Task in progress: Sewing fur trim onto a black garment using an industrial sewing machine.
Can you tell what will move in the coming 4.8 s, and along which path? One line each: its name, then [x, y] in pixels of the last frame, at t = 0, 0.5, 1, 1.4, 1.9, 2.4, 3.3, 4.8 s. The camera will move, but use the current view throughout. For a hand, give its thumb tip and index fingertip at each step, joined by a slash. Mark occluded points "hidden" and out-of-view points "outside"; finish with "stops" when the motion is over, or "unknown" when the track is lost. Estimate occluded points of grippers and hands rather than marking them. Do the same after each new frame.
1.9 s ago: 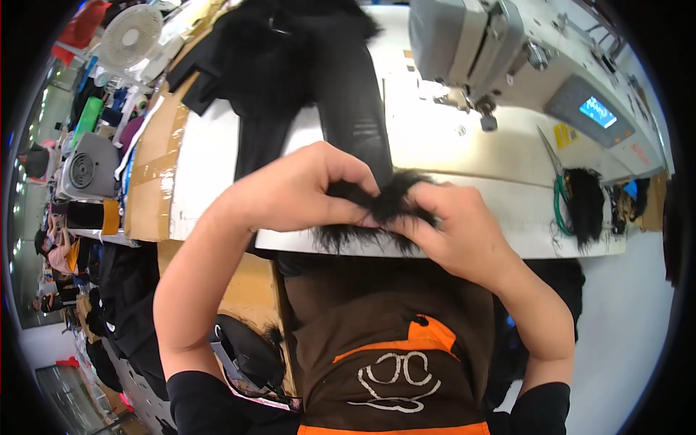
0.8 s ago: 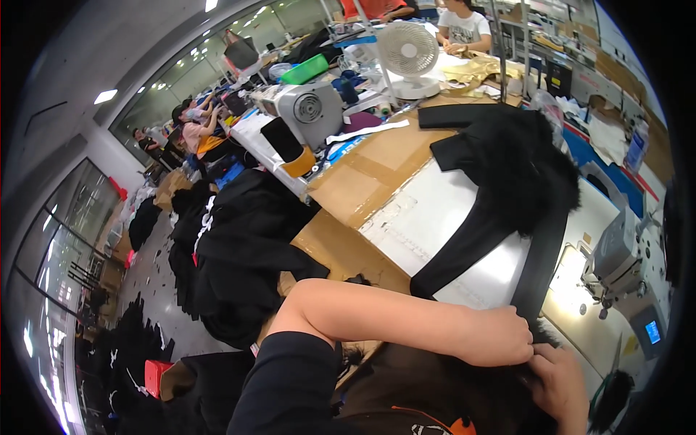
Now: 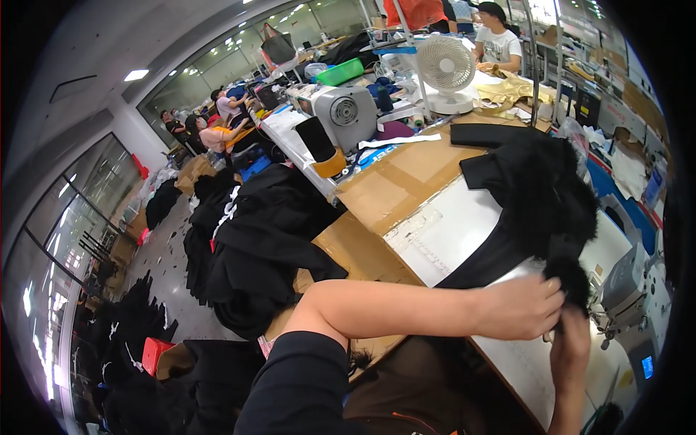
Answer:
black garment with fur trim: [538, 207] [537, 208] [545, 212] [555, 227] stops
left hand: [535, 321]/[541, 307] [517, 351]/[518, 340] [522, 359]/[526, 351] [517, 330]/[532, 330] [541, 328]/[551, 328] [553, 320]/[561, 320] [552, 319]/[558, 320] [547, 330]/[563, 324]
right hand: [562, 331]/[560, 311] [548, 351]/[546, 335] [544, 359]/[546, 345] [548, 350]/[549, 334] [560, 356]/[564, 340] [569, 347]/[575, 332] [563, 356]/[568, 339] [563, 362]/[565, 345]

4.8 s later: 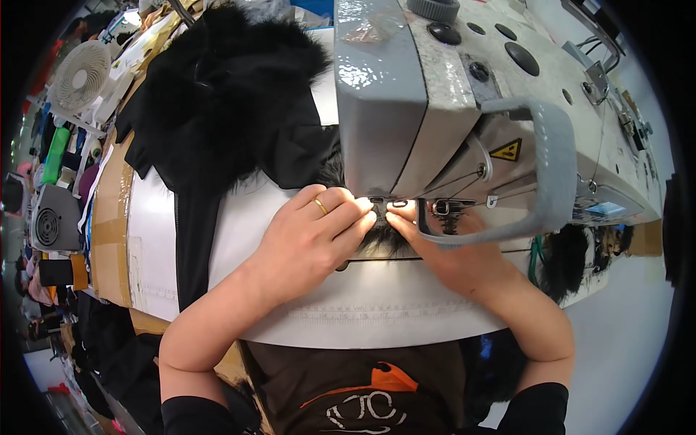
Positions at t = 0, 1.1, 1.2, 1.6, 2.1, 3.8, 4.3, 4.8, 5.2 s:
black garment with fur trim: [239, 117] [238, 116] [234, 116] [234, 116] [233, 118] [232, 116] [221, 110] [212, 114] [225, 110]
left hand: [346, 243]/[363, 218] [347, 236]/[367, 211] [345, 232]/[363, 210] [345, 226]/[360, 208] [347, 217]/[362, 203] [338, 235]/[349, 222] [326, 243]/[326, 243] [330, 207]/[339, 198] [329, 225]/[335, 214]
right hand: [420, 242]/[401, 223] [427, 231]/[406, 210] [427, 228]/[408, 208] [418, 217]/[419, 209] [421, 220]/[399, 203] [403, 233]/[395, 214] [401, 243]/[389, 233] [406, 218]/[415, 212] [415, 231]/[403, 217]

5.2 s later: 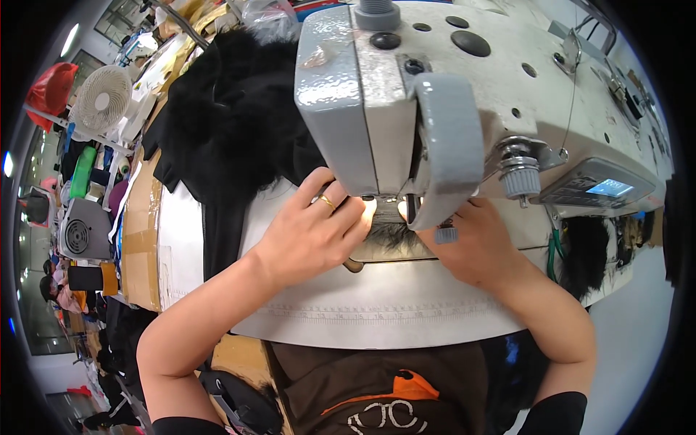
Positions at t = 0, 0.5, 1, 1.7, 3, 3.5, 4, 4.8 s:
left hand: [345, 230]/[350, 219] [343, 219]/[349, 209] [341, 240]/[348, 222] [345, 247]/[349, 230] [355, 225]/[367, 214] [354, 223]/[372, 211] [346, 216]/[371, 205] [348, 212]/[358, 203]
right hand: [429, 233]/[416, 219] [424, 234]/[422, 217] [420, 232]/[419, 220] [434, 229]/[412, 218] [451, 220]/[447, 207] [452, 223]/[451, 213] [456, 222]/[452, 213] [425, 228]/[423, 211]

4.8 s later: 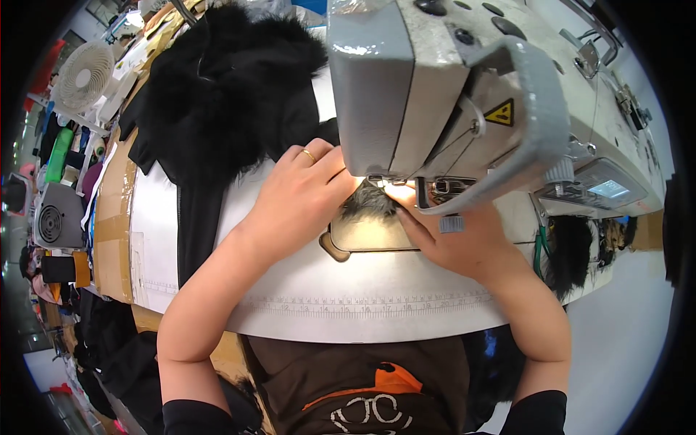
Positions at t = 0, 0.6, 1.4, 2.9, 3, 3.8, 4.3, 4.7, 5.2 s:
black garment with fur trim: [234, 109] [226, 105] [199, 113] [209, 109] [206, 109] [207, 113] [182, 101] [180, 108] [184, 110]
left hand: [335, 199]/[345, 190] [340, 258]/[341, 238] [326, 173]/[339, 153] [327, 224]/[335, 208] [321, 222]/[332, 205] [328, 229]/[350, 204] [333, 220]/[348, 210] [330, 224]/[344, 214] [330, 221]/[342, 220]
right hand: [414, 219]/[413, 201] [415, 260]/[386, 245] [419, 216]/[421, 212] [422, 227]/[401, 208] [426, 226]/[402, 208] [421, 227]/[425, 223] [426, 211]/[432, 207] [429, 222]/[426, 218] [434, 205]/[437, 196]

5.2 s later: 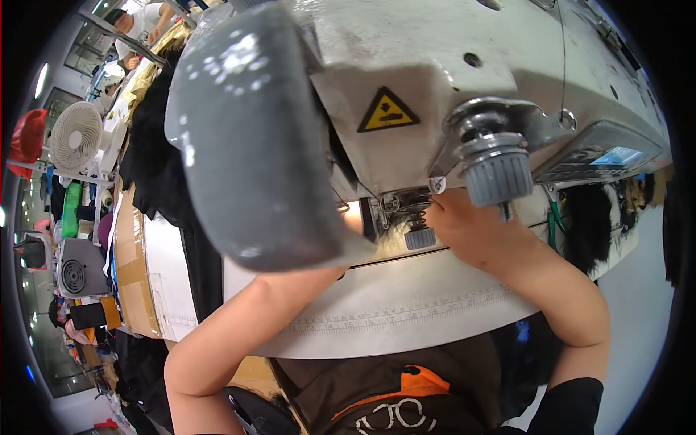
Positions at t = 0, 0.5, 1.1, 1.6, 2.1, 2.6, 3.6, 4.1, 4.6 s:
black garment with fur trim: [158, 165] [195, 153] [206, 145] [207, 144] [201, 149] [196, 152] [172, 163] [181, 159] [175, 160]
left hand: [325, 238]/[335, 235] [335, 241]/[337, 232] [340, 241]/[341, 237] [340, 237]/[339, 235] [337, 232]/[337, 230] [350, 262]/[359, 244] [324, 210]/[329, 179] [320, 246]/[331, 225] [316, 224]/[327, 206]
right hand: [426, 203]/[426, 194] [427, 213]/[420, 190] [448, 205]/[439, 196] [434, 203]/[439, 202] [433, 201]/[439, 199] [420, 247]/[394, 234] [418, 221]/[419, 216] [407, 235]/[385, 228] [423, 216]/[425, 214]

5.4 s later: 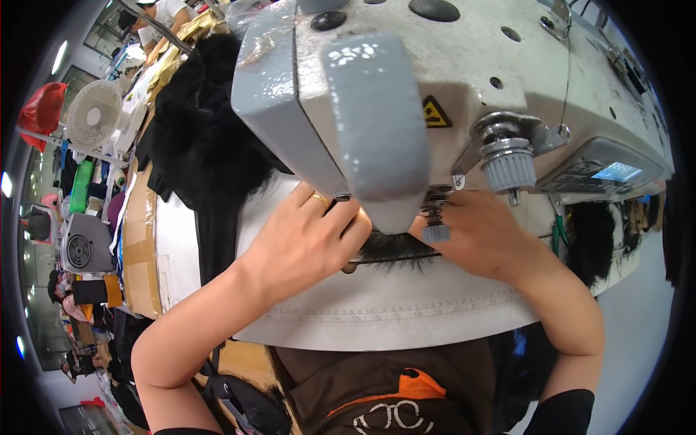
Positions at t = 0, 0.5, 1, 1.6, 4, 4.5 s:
black garment with fur trim: [212, 141] [210, 139] [207, 139] [211, 137] [233, 136] [226, 135]
left hand: [337, 236]/[348, 217] [330, 228]/[339, 212] [335, 238]/[352, 220] [335, 235]/[353, 210] [340, 225]/[353, 211] [356, 243]/[369, 226]
right hand: [428, 232]/[417, 223] [439, 237]/[421, 213] [433, 228]/[434, 220] [427, 237]/[417, 220] [455, 215]/[453, 208] [439, 254]/[410, 229]

